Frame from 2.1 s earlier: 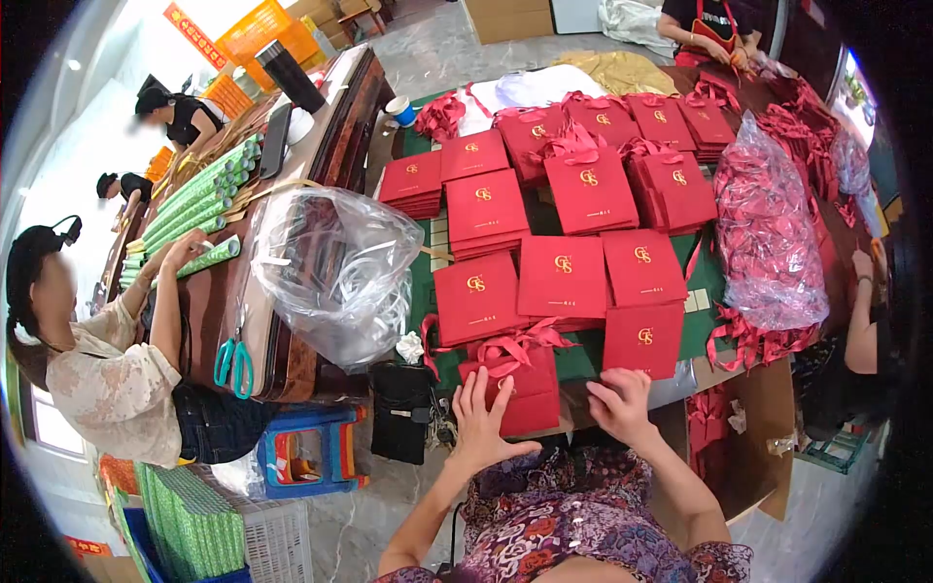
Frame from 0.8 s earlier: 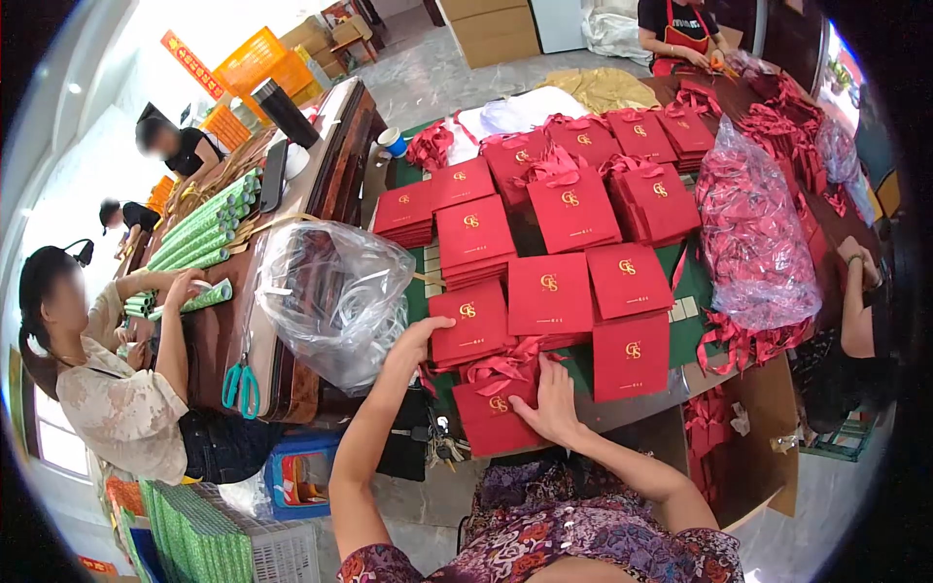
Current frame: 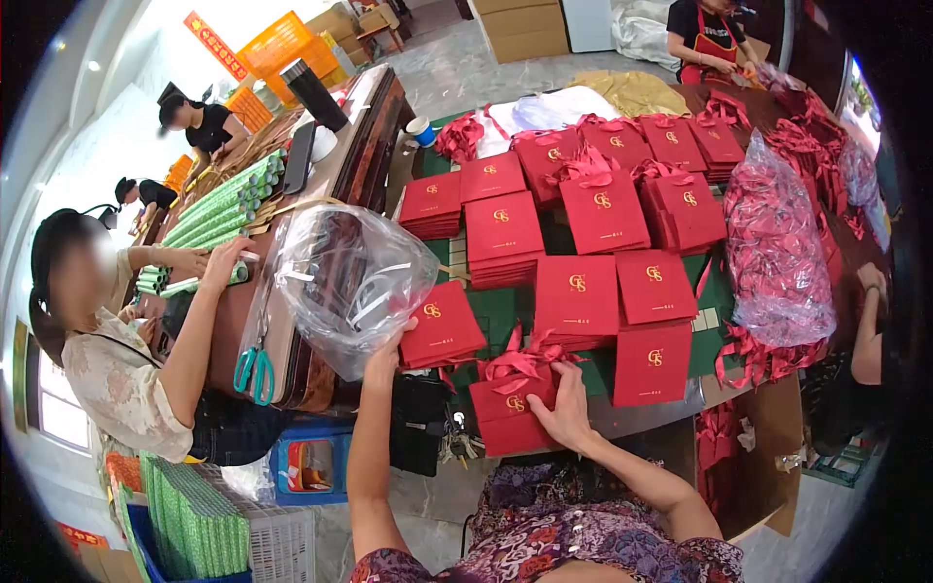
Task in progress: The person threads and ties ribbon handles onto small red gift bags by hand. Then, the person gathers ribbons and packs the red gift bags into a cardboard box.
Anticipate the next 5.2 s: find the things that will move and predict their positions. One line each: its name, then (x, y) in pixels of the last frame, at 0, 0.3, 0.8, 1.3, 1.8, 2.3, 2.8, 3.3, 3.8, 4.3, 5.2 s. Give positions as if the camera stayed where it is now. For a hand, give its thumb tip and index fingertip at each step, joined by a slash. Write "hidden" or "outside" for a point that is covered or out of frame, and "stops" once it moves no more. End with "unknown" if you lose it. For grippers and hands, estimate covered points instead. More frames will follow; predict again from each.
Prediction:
small red gift bag with gold logo: (652, 364) (652, 364) (652, 364) (652, 364) (652, 364) (652, 364) (652, 364) (652, 364) (650, 371) (611, 389) (605, 402)
stack of red gift bags with ribbon handles: (518, 408) (516, 409) (507, 411) (509, 406) (512, 404) (515, 394) (512, 392) (515, 343) (509, 342) stops
stack of flat red gift bags: (437, 324) (438, 311) (438, 306) (438, 296) stops
left hand: (397, 323)/(394, 305) (416, 303)/(406, 291) (419, 298)/(412, 293) (494, 344)/(473, 314) (520, 465)/(532, 402) (514, 444)/(535, 391) (510, 431)/(526, 385) (507, 377)/(525, 335) (517, 390)/(525, 335) (550, 406)/(561, 362) (614, 392)/(613, 358)
right hand: (531, 400)/(558, 362) (518, 441)/(546, 377) (523, 458)/(513, 391) (528, 451)/(517, 382) (535, 341)/(515, 327) (558, 353)/(539, 336) (551, 355)/(547, 341) (579, 348)/(569, 316) (672, 375)/(695, 352) (654, 384)/(668, 369) (635, 405)/(634, 395)

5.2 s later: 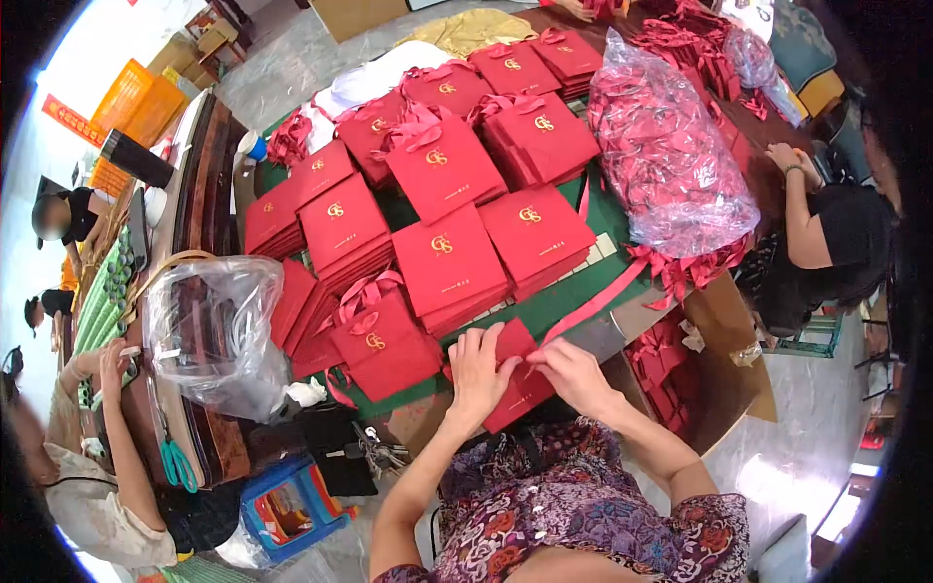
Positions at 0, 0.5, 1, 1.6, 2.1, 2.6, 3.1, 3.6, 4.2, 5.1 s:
small red gift bag with gold logo: (506, 376) (510, 378) (514, 376) (524, 393) (533, 395) (513, 386) (499, 385) (497, 383) (491, 381) (512, 386)
red satin ribbon: (590, 308) (601, 314) (598, 317) (611, 313) (607, 323) (564, 350) (530, 361) (495, 370) stops
left hand: (514, 360)/(499, 326) (511, 359)/(504, 334) (506, 352)/(508, 339) (538, 362)/(531, 352) (548, 363)/(545, 359) (513, 342)/(507, 339) (531, 378)/(523, 359) (482, 388)/(487, 390) (474, 389)/(468, 370) (475, 384)/(471, 373)
right hand: (541, 369)/(535, 360) (526, 355)/(529, 348) (518, 355)/(531, 354) (538, 339)/(539, 336) (536, 330)/(535, 333) (604, 358)/(607, 351) (532, 371)/(545, 361) (507, 379)/(507, 348) (490, 363)/(489, 357) (493, 382)/(500, 375)

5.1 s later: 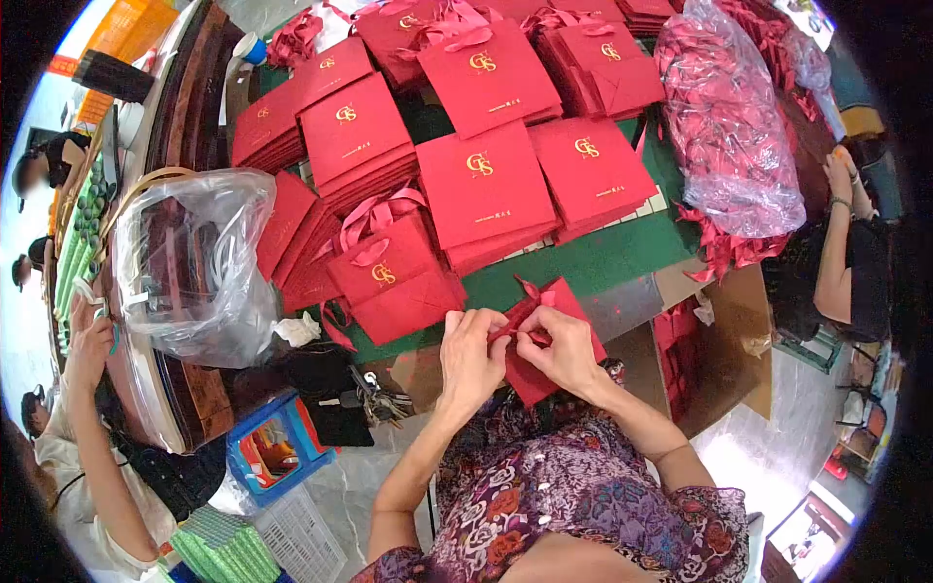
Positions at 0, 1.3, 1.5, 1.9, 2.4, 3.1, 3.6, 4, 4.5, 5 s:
small red gift bag with gold logo: (544, 344) (549, 360) (547, 360) (564, 357) (566, 360) (569, 361) (555, 333) (519, 375) (542, 361) (552, 354)
red satin ribbon: (522, 315) (546, 352) (552, 357) (541, 342) (547, 352) (551, 352) (560, 297) (561, 281) (550, 280) (549, 278)
red satin ribbon: hidden hidden hidden hidden hidden hidden hidden hidden (705, 268) (661, 292)
left hand: (501, 336)/(498, 323) (521, 344)/(525, 338) (523, 344)/(530, 339) (537, 320)/(516, 300) (525, 300)/(513, 301) (536, 305)/(519, 307) (527, 346)/(498, 302) (489, 398)/(474, 356) (567, 406)/(590, 376) (559, 353)/(548, 305)
right hand: (523, 336)/(531, 329) (534, 333)/(540, 323) (534, 332)/(537, 322) (532, 287)/(536, 288) (544, 295)/(553, 287) (543, 297)/(537, 290) (580, 261)/(570, 264) (598, 250)/(595, 239) (679, 285)/(682, 281) (575, 322)/(573, 309)

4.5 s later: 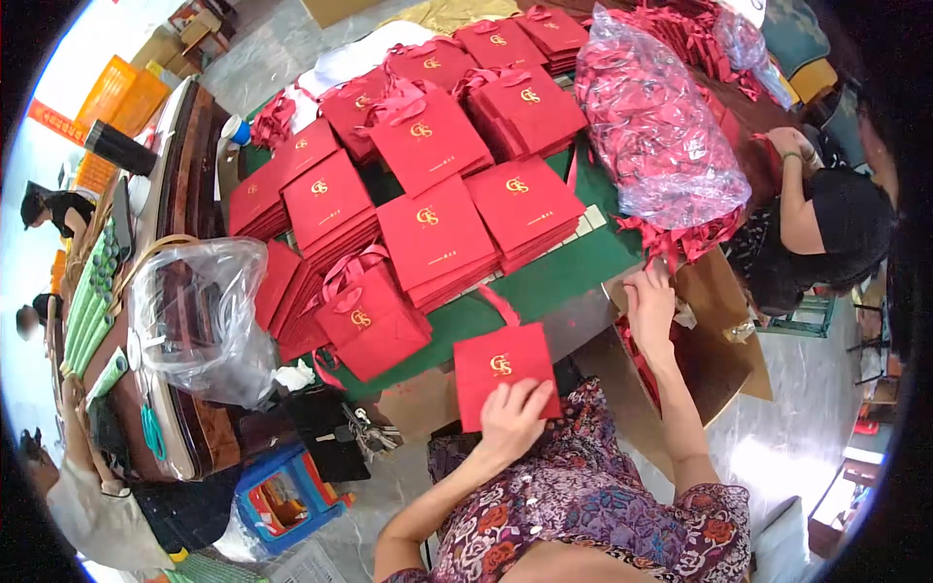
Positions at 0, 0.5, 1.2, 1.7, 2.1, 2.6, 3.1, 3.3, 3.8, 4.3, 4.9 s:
small red gift bag with gold logo: (504, 376) (512, 369) (514, 377) (516, 374) (514, 371) (510, 370) (483, 350) (485, 354) (481, 358) (500, 362) (497, 367)
red satin ribbon: (500, 305) (499, 303) (492, 305) (490, 304) (498, 310) (497, 306) (462, 306) (463, 309) (461, 311) (476, 310) (481, 309)
red satin ribbon: (650, 267) (603, 295) (600, 306) (595, 308) (605, 300) (537, 343) (530, 348) (525, 345) (486, 347) (470, 358) (470, 355)
left hand: (537, 416)/(549, 382) (521, 368)/(499, 325) (504, 354)/(503, 333) (519, 348)/(506, 335) (521, 358)/(522, 352) (510, 341)/(501, 340) (522, 358)/(516, 319) (510, 360)/(510, 331) (496, 368)/(492, 352) (459, 371)/(447, 350) (461, 362)/(458, 356)
right hand: (629, 288)/(631, 284) (529, 337)/(524, 326) (523, 341)/(526, 336) (524, 337)/(520, 323) (527, 342)/(527, 339) (506, 289)/(510, 290) (534, 351)/(547, 344) (520, 352)/(533, 343) (476, 349)/(474, 339) (474, 367)/(480, 361) (478, 364)/(486, 364)

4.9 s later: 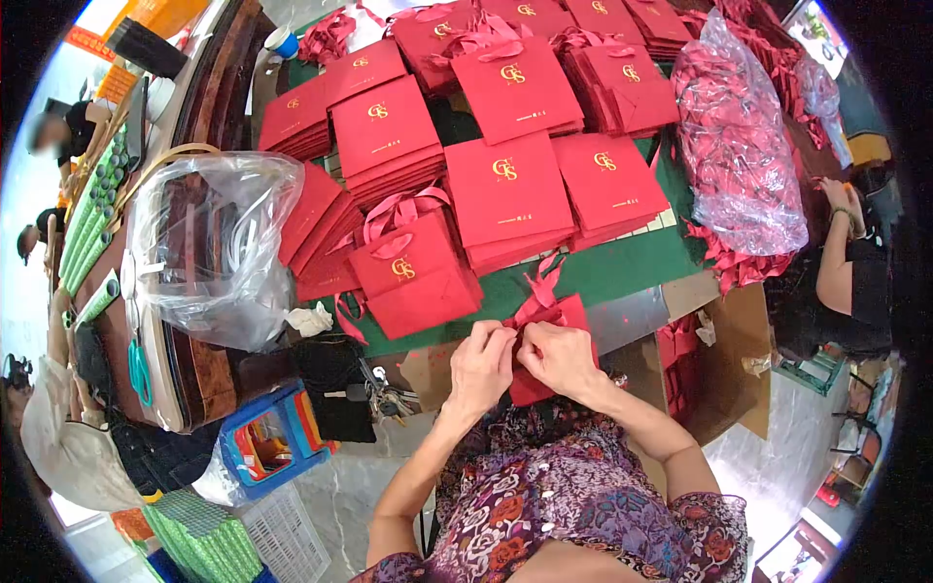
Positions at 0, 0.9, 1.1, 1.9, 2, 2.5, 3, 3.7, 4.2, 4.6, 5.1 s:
small red gift bag with gold logo: (547, 351) (555, 361) (561, 365) (560, 365) (561, 365) (565, 365) (559, 362) (404, 283) (410, 277) stops
red satin ribbon: (542, 284) (561, 273) (565, 275) (549, 274) (547, 274) (548, 276) (585, 291) (374, 217) (377, 210) stops
red satin ribbon: (520, 332) (535, 340) (559, 367) (553, 357) (551, 357) (555, 360) (576, 308) (381, 228) (384, 223) stops
left hand: (509, 338)/(509, 332) (535, 342)/(522, 336) (532, 347)/(531, 343) (532, 310)/(519, 314) (530, 311)/(521, 313) (539, 315)/(535, 308) (528, 361)/(515, 330) (380, 295)/(351, 276) (440, 323)/(372, 280) (445, 337)/(367, 300) (557, 335)/(545, 292)
right hand: (525, 344)/(534, 345) (545, 322)/(547, 316) (542, 332)/(547, 322) (548, 308)/(551, 299) (547, 305)/(554, 299) (550, 305)/(548, 299) (600, 254)/(594, 252) (489, 334)/(484, 307) (494, 327)/(492, 293) (703, 258)/(743, 256) (688, 236)/(714, 222)

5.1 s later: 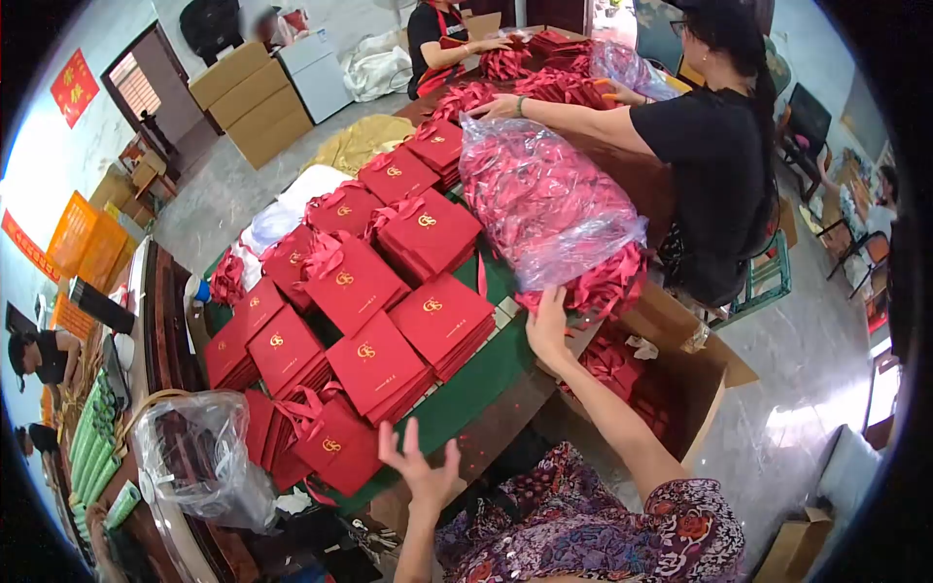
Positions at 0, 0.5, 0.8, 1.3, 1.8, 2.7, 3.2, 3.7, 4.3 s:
handful of red ribbons: hidden (593, 369) (593, 369) (593, 369) (581, 377) (639, 305) (597, 226) (575, 230) (564, 249)
loose pile of red ribbons: (590, 289) (572, 294) (571, 299) (571, 300) (565, 298) (557, 289) (537, 283) (532, 273) (540, 276)
left hand: (447, 444)/(408, 422) (602, 353)/(626, 320) (595, 339)/(612, 317) (562, 329)/(582, 313) (555, 318)/(564, 296) (584, 292)/(556, 265) (559, 270)/(530, 250) (544, 281)/(536, 249) (543, 313)/(529, 275)
right hand: (535, 309)/(546, 284) (525, 333)/(526, 317) (520, 369)/(524, 341) (579, 359)/(604, 333) (559, 410)/(553, 379) (640, 320)/(638, 312) (582, 232)/(585, 210) (557, 246)/(561, 230) (545, 290)/(519, 263)

